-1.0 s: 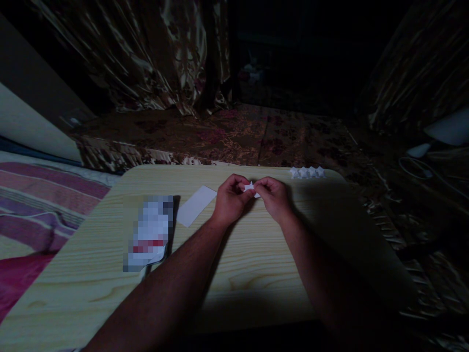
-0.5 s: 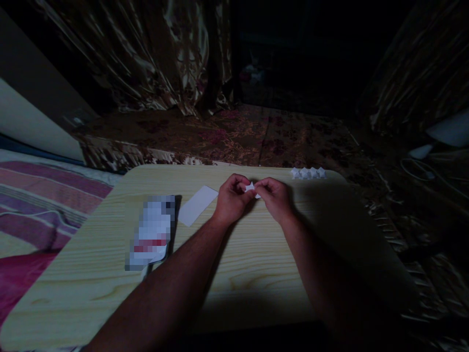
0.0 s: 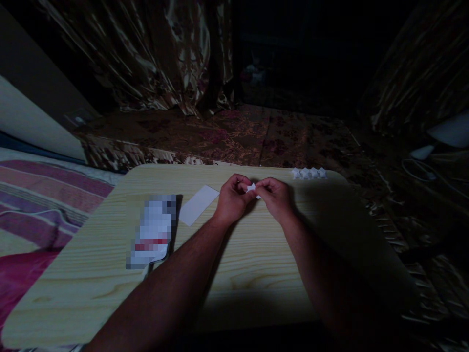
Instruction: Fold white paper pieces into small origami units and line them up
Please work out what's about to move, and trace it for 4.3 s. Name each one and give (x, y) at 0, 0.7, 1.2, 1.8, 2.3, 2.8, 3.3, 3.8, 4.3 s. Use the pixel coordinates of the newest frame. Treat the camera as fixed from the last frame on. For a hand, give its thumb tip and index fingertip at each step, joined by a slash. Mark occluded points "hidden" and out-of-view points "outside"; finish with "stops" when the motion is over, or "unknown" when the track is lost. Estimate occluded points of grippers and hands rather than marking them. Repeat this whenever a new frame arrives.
left hand: (259, 193)/(249, 185) (260, 195)/(251, 187) (256, 193)/(250, 184) (257, 193)/(251, 184) (256, 191)/(250, 184) (255, 191)/(248, 184) (253, 190)/(247, 183) stops

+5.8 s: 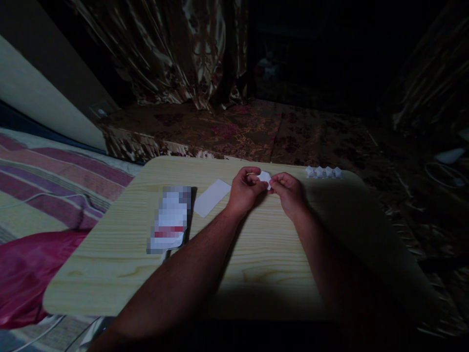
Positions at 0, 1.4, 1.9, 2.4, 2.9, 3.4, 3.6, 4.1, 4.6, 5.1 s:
left hand: (268, 184)/(260, 172) (266, 184)/(266, 178) (260, 179)/(263, 173) (271, 188)/(264, 171) (262, 179)/(254, 166) (269, 185)/(262, 171) (266, 182)/(260, 171) stops
right hand: (270, 181)/(272, 182) (270, 184)/(272, 180) (274, 180)/(277, 178) (274, 179)/(280, 179) (266, 184)/(268, 183) (272, 179)/(271, 182) (271, 180)/(270, 184) (271, 182)/(272, 171) (268, 183)/(271, 175) (270, 184)/(270, 176)

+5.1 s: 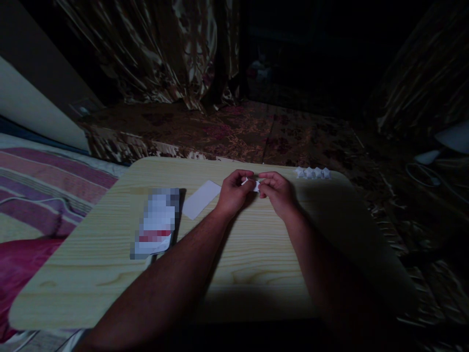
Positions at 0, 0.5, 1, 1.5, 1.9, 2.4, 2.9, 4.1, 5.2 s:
left hand: (255, 183)/(253, 175) (257, 186)/(255, 181) (260, 189)/(257, 184) (263, 191)/(257, 187) (264, 192)/(258, 189) (262, 190)/(257, 188) (253, 180)/(245, 169) (256, 187)/(254, 185) (255, 186)/(255, 184)
right hand: (260, 186)/(260, 177) (261, 184)/(262, 179) (261, 183)/(263, 186) (261, 183)/(262, 188) (262, 183)/(263, 189) (264, 181)/(265, 185) (260, 183)/(263, 178) (258, 186)/(259, 185) (260, 186)/(260, 185)

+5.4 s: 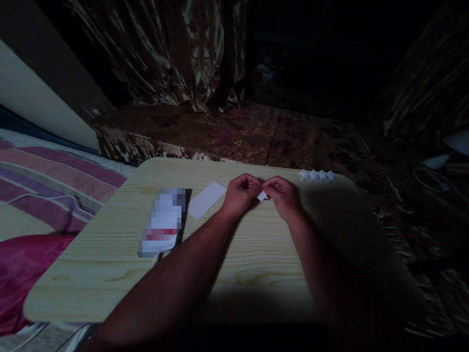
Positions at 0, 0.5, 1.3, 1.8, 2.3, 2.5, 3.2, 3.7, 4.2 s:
white origami paper star: (262, 194) (261, 187) (260, 184) (260, 183) (257, 182) (257, 183) stops

